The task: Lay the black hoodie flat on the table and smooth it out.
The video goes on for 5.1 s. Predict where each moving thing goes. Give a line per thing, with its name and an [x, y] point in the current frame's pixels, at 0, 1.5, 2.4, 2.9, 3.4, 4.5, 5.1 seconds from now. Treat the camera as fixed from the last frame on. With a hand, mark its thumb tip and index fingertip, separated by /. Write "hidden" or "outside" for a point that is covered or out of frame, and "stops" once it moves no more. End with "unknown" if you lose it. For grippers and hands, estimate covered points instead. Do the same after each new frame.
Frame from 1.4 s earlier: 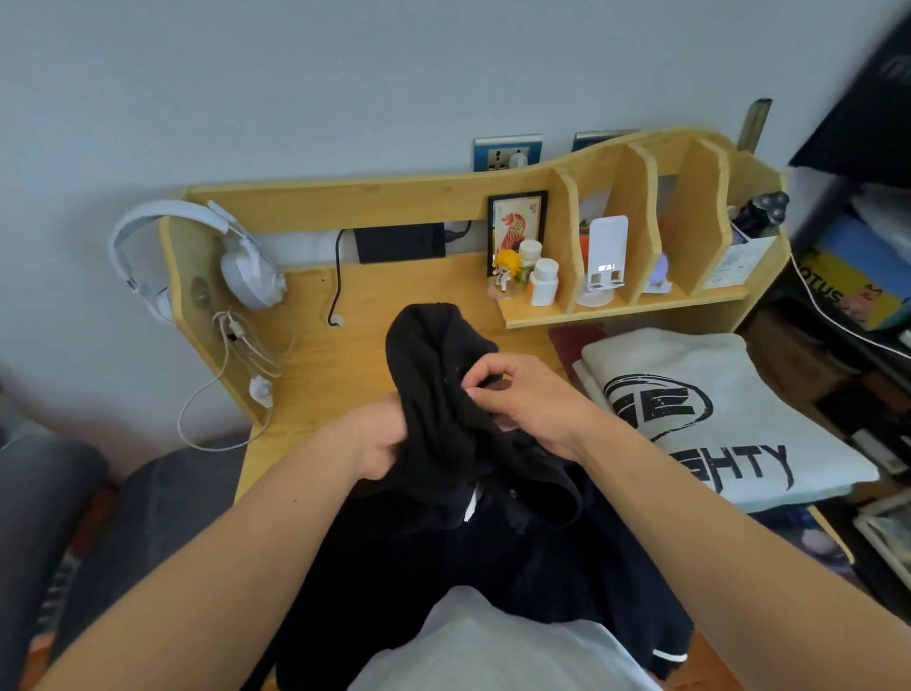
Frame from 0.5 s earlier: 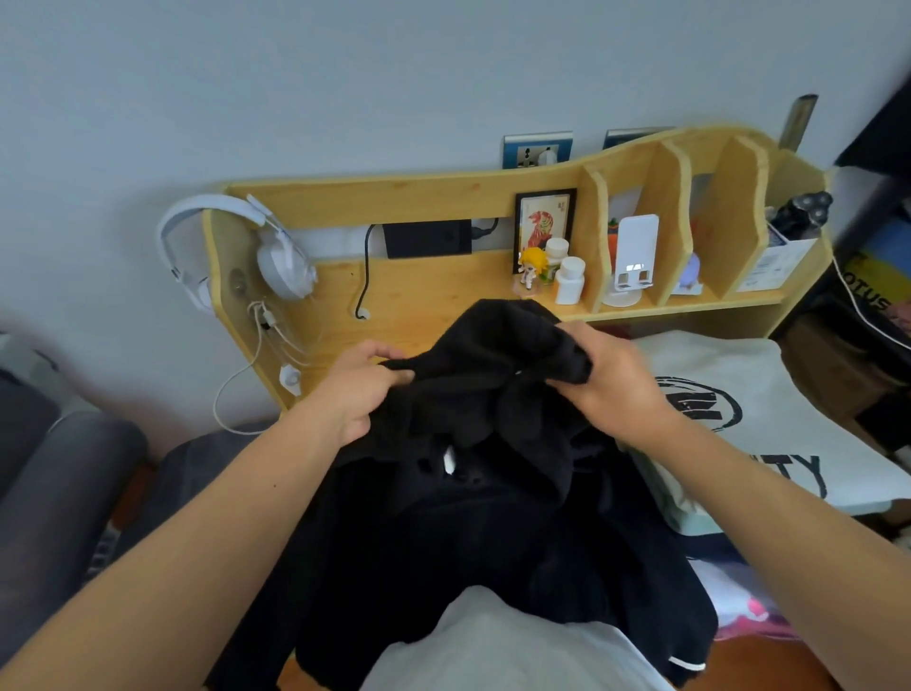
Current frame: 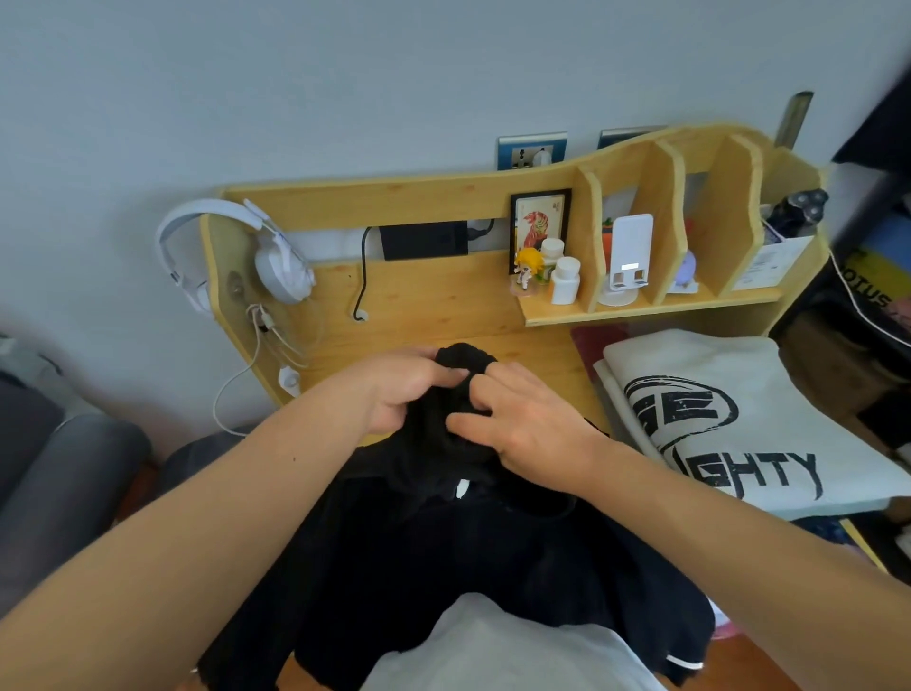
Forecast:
left hand: [470, 375]/[473, 375] [396, 431]/[424, 427] [450, 423]/[432, 430] [462, 417]/[456, 387] [399, 366]/[401, 376] [444, 400]/[425, 407] [450, 360]/[442, 392]
right hand: [504, 413]/[457, 416] [509, 353]/[470, 377] [461, 410]/[464, 347] [495, 412]/[498, 349] [442, 420]/[439, 353] [521, 448]/[498, 380] [482, 488]/[473, 432]

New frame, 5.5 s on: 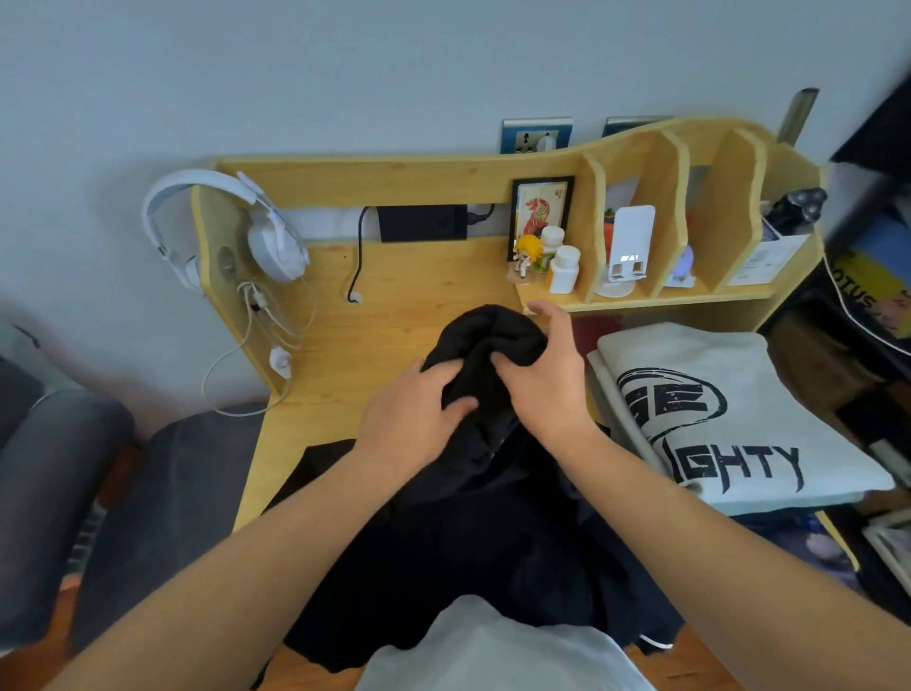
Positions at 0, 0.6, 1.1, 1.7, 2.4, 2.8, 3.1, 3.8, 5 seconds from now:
black hoodie: [470, 520] [459, 523] [449, 526] [446, 539] [465, 520] [437, 539] [440, 542] [478, 570] [458, 640]
left hand: [475, 391]/[470, 359] [462, 381]/[476, 351] [379, 395]/[401, 372] [434, 389]/[443, 401] [377, 366]/[401, 354] [348, 380]/[376, 380] [362, 425]/[376, 366] [364, 341]/[389, 332] [368, 349]/[382, 355]
right hand: [496, 350]/[528, 301] [472, 405]/[485, 344] [488, 401]/[483, 340] [471, 406]/[479, 395] [574, 340]/[566, 322] [539, 378]/[532, 364] [553, 374]/[538, 353] [646, 350]/[635, 356] [553, 583]/[537, 539]

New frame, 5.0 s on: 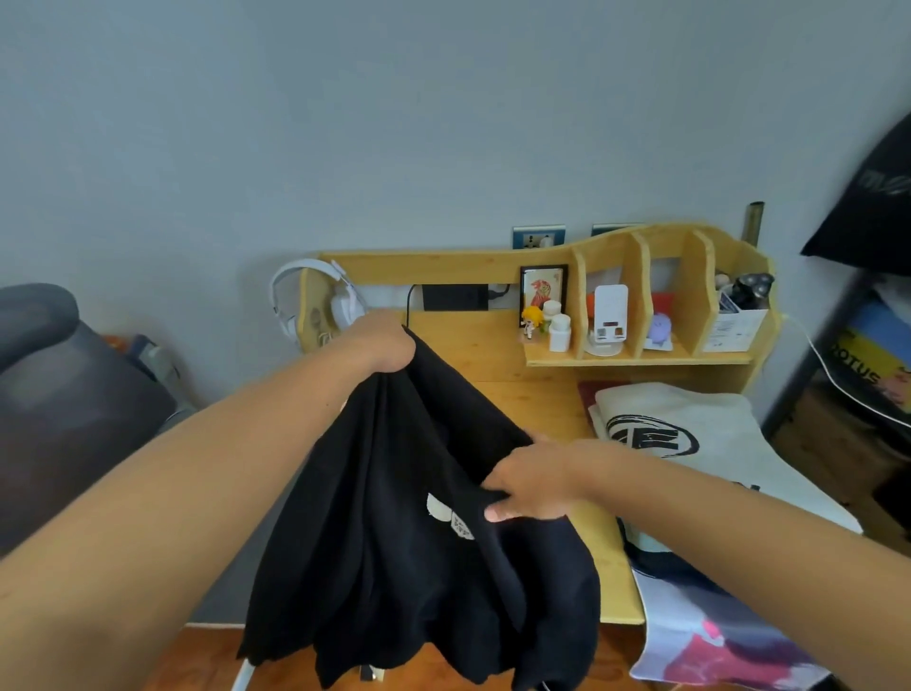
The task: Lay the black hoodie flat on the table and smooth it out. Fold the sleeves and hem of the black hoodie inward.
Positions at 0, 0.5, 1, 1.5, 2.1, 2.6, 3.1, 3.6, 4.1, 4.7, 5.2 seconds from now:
black hoodie: [420, 534] [425, 545] [465, 519] [428, 481] [441, 514] [448, 479] [448, 485] [438, 498] [435, 501] [435, 507] [442, 506]
left hand: [386, 346]/[393, 352] [376, 359]/[395, 354] [404, 353]/[364, 375] [369, 340]/[334, 345] [414, 449]/[411, 430] [427, 410]/[423, 394] [375, 503]/[366, 486] [353, 511]/[343, 483] [326, 562]/[318, 532] [300, 612]/[300, 619] [392, 611]/[406, 566]
right hand: [485, 502]/[488, 490] [518, 439]/[528, 429] [588, 345]/[601, 349] [510, 313]/[517, 340] [481, 446]/[499, 435] [487, 408]/[508, 400] [512, 485]/[523, 471] [500, 553]/[513, 535] [520, 583]/[536, 549] [562, 635]/[567, 644] [598, 651]/[617, 646]

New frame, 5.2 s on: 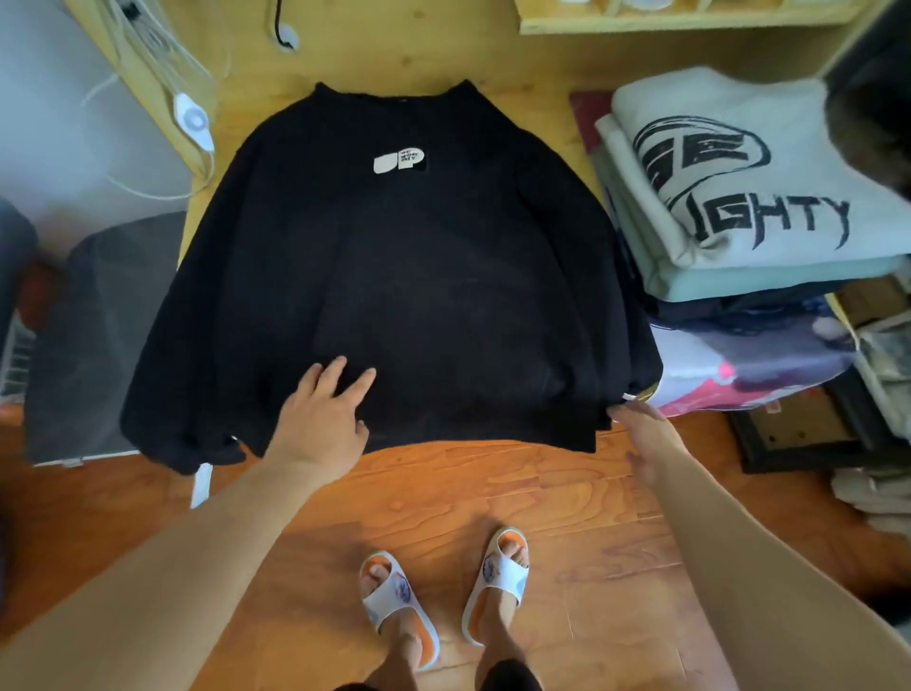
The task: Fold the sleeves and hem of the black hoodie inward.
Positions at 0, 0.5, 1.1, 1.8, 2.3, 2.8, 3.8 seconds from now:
black hoodie: [406, 278] [395, 277] [433, 224] [502, 205] [493, 159] [544, 84] [418, 259]
left hand: [360, 413]/[368, 360] [365, 402]/[375, 359] [379, 383]/[373, 384] [625, 108]/[619, 85] [632, 93]/[632, 82] outside/[405, 16] [427, 183]/[428, 179]
right hand: [609, 411]/[623, 401] [593, 356]/[623, 363] outside outside outside outside [584, 225]/[574, 240]

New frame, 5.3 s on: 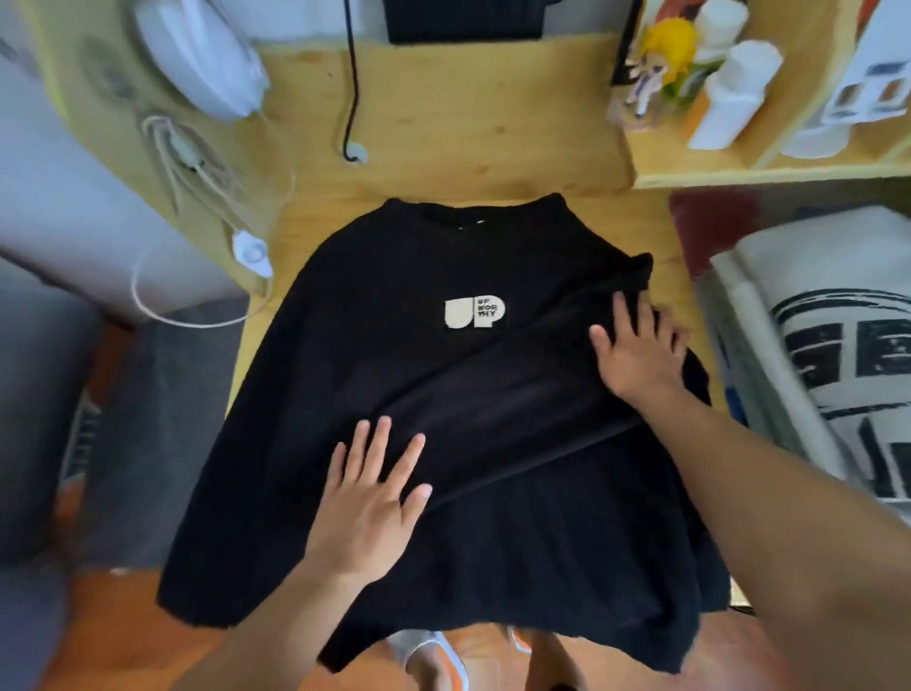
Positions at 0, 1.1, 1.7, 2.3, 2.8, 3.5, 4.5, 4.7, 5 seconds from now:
black hoodie: [463, 427] [408, 469] [344, 524] [464, 435] [458, 406] [449, 427] [454, 490] [459, 507] [463, 511]
left hand: [421, 486]/[412, 439] outside [207, 452]/[210, 390] [332, 385]/[325, 395] [297, 392]/[297, 408] [308, 413]/[305, 365] [238, 635]/[259, 631] [283, 672]/[285, 659] [256, 679]/[260, 666]
right hand: [602, 328]/[627, 298] [338, 470]/[356, 405] [293, 294]/[308, 238] [524, 396]/[537, 351] [351, 228]/[353, 237] [548, 424]/[559, 375] [684, 664]/[679, 654] [667, 687]/[662, 673] [701, 680]/[679, 670]

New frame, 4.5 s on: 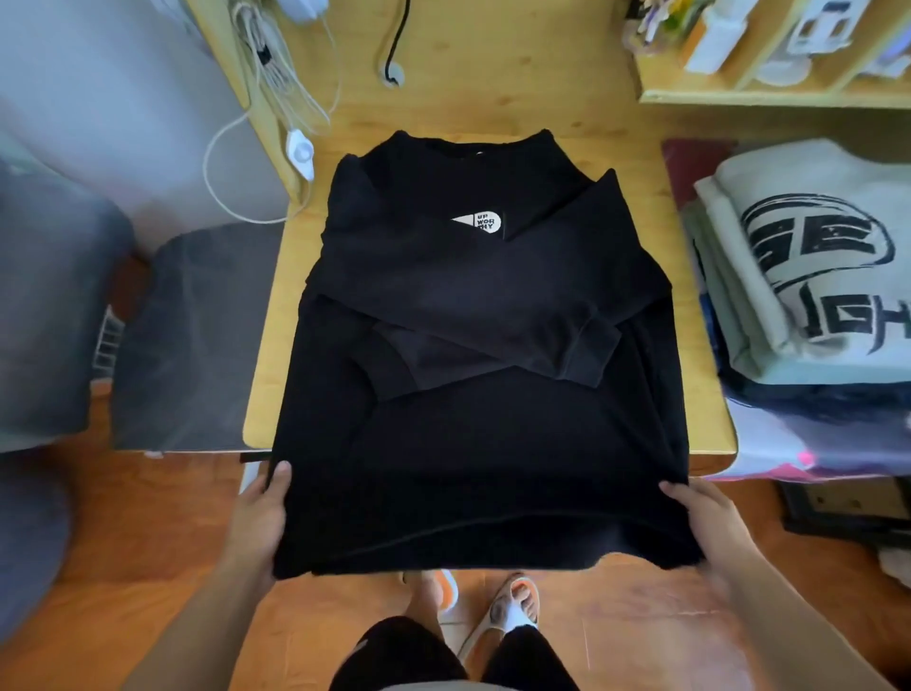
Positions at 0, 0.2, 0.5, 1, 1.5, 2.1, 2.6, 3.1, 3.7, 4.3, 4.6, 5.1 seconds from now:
black hoodie: [477, 356] [483, 362] [487, 364] [492, 366] [512, 393] [462, 374] [448, 319] [469, 306] [445, 285] [451, 289] [467, 286] [467, 323]
left hand: [294, 461]/[308, 467] [339, 478]/[331, 488] [315, 486]/[314, 486] [321, 492]/[327, 497] [268, 535]/[299, 510] [203, 482]/[225, 434] [227, 248]/[233, 203] [413, 280]/[407, 242] [338, 446]/[334, 425] [374, 419]/[370, 417] [342, 453]/[343, 445] [382, 519]/[390, 487]
right hand: [658, 489]/[653, 487] [645, 493]/[641, 493] [671, 494]/[653, 495] [608, 560]/[639, 501] [797, 593]/[795, 534] [579, 342]/[576, 319] [566, 360]/[617, 326] [533, 314]/[581, 272] [598, 395]/[615, 361] [690, 365]/[674, 353] [708, 349]/[682, 334] [687, 435]/[678, 401]

